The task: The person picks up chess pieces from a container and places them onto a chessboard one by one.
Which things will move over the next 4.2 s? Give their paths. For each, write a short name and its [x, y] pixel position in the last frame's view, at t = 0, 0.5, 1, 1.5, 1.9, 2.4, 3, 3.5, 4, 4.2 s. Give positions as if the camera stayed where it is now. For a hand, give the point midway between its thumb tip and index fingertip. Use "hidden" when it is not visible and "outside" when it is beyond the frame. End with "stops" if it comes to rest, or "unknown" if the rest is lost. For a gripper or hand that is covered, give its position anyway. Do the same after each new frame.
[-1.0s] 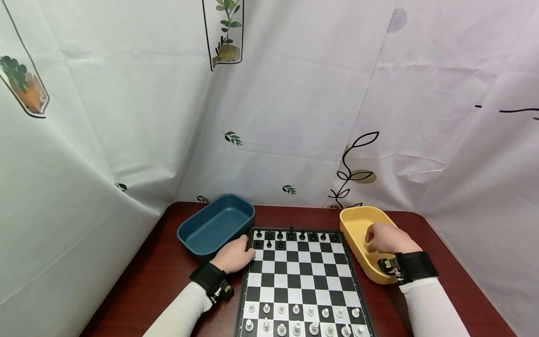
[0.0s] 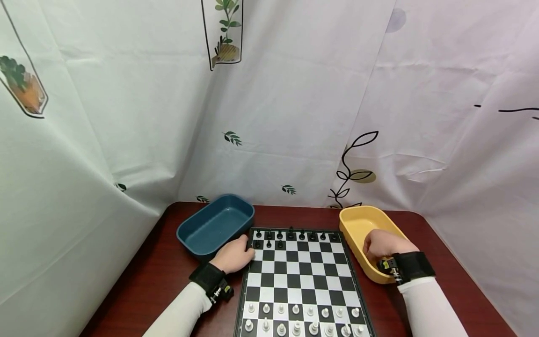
right hand: [376, 261] [380, 263] [375, 261] [378, 255] [375, 255] [372, 247] [373, 240] [369, 219] [350, 215] [341, 219]

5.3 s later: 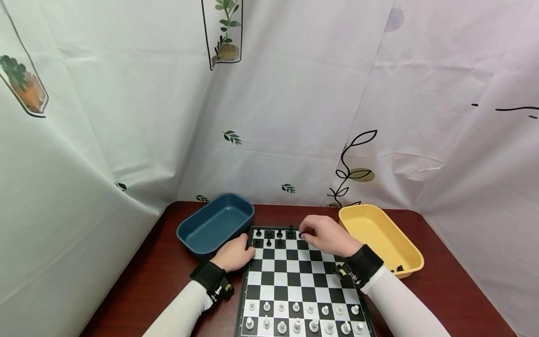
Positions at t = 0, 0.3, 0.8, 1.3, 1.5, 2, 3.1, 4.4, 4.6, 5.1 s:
black chess pawn: [302, 235] [298, 238] [293, 240] stops
right hand: [303, 237] [299, 239] [294, 243] [291, 244] [291, 244] [291, 245] [339, 217] [376, 228] [376, 230] [378, 245]

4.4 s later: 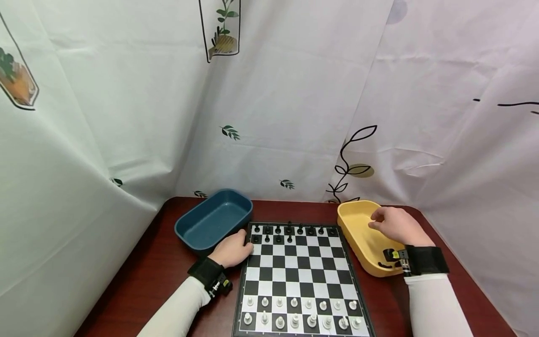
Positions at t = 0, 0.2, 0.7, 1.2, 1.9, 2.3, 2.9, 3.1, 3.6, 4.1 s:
right hand: [375, 225] [375, 227] [377, 241] [381, 252] [382, 260] [385, 262] [390, 262] [386, 263] [380, 262] [379, 261]

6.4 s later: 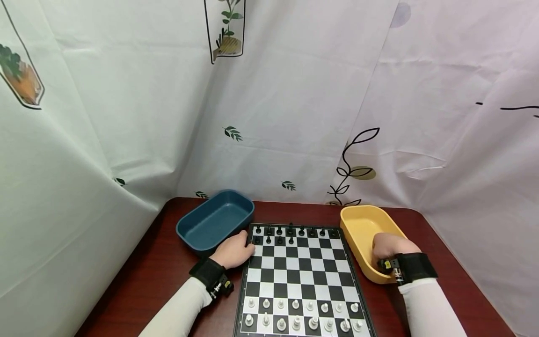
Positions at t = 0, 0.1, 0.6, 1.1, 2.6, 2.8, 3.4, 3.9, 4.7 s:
right hand: [384, 267] [383, 266] [377, 264] [376, 254] [316, 233] [311, 236] [304, 243] [305, 242] [333, 236]

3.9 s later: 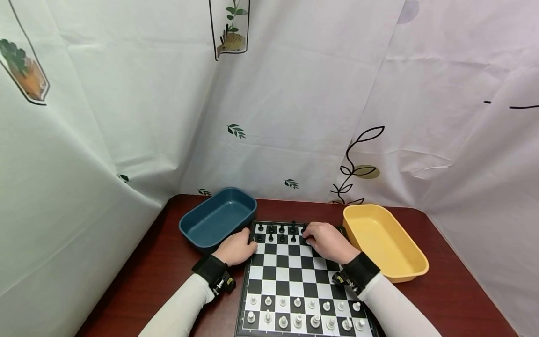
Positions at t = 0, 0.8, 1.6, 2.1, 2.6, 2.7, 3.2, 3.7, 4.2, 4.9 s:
right hand: [307, 241] [335, 235] [369, 248] [374, 258] [374, 257] [375, 256] [377, 248] [396, 255] [388, 259] [380, 262]

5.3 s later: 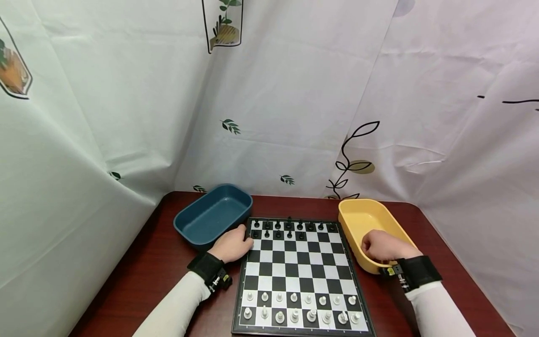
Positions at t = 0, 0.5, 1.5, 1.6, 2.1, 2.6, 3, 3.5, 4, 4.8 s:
black chess pawn: hidden [368, 252] [370, 230] [370, 227] [348, 221] [327, 223] [319, 225] [315, 230] [313, 234] [312, 235]
right hand: [374, 257] [368, 247] [371, 226] [371, 223] [350, 217] [329, 221] [320, 225] [316, 229] [313, 234] [312, 235]

